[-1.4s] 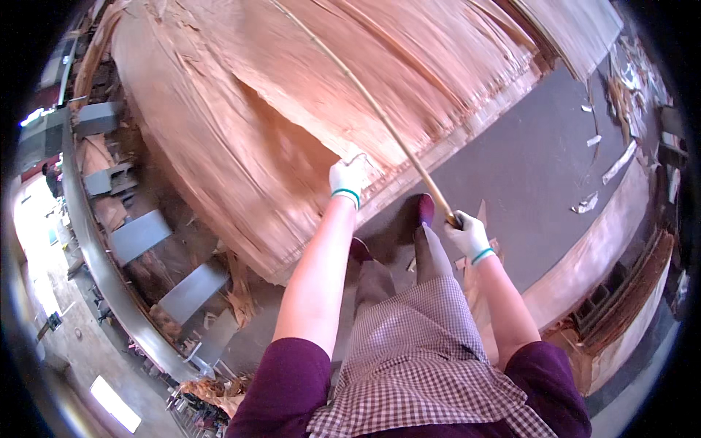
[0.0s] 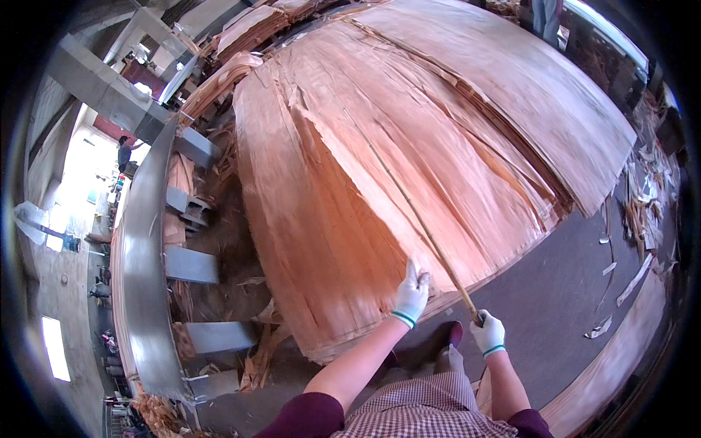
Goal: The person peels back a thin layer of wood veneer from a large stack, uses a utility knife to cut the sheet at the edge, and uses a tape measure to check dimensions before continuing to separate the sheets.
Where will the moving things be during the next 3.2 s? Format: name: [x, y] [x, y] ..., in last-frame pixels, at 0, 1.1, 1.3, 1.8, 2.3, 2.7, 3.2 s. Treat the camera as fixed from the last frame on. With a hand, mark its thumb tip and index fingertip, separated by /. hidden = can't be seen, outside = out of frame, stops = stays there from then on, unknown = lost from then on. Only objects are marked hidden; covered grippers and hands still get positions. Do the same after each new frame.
long bamboo stick: [417, 216] [458, 345] [451, 340] [449, 260] [395, 257] [371, 287] [377, 281]
narrow wood veneer sheet: [389, 181] [414, 183] [417, 186] [440, 207] stops
wide wood veneer sheet: [340, 197] [363, 186] [363, 186] [372, 184] [328, 243] [348, 262] [329, 266]
left hand: [427, 274]/[412, 257] [483, 296]/[478, 279] [472, 291]/[466, 277] [435, 312]/[433, 307] [339, 344]/[339, 344] [324, 338]/[314, 339] [305, 341]/[305, 342]
right hand: [473, 321]/[476, 316] [455, 359]/[460, 358] [445, 352]/[452, 351] [486, 345]/[488, 341] [439, 368]/[438, 364] [401, 372]/[402, 371] [411, 363]/[411, 362]

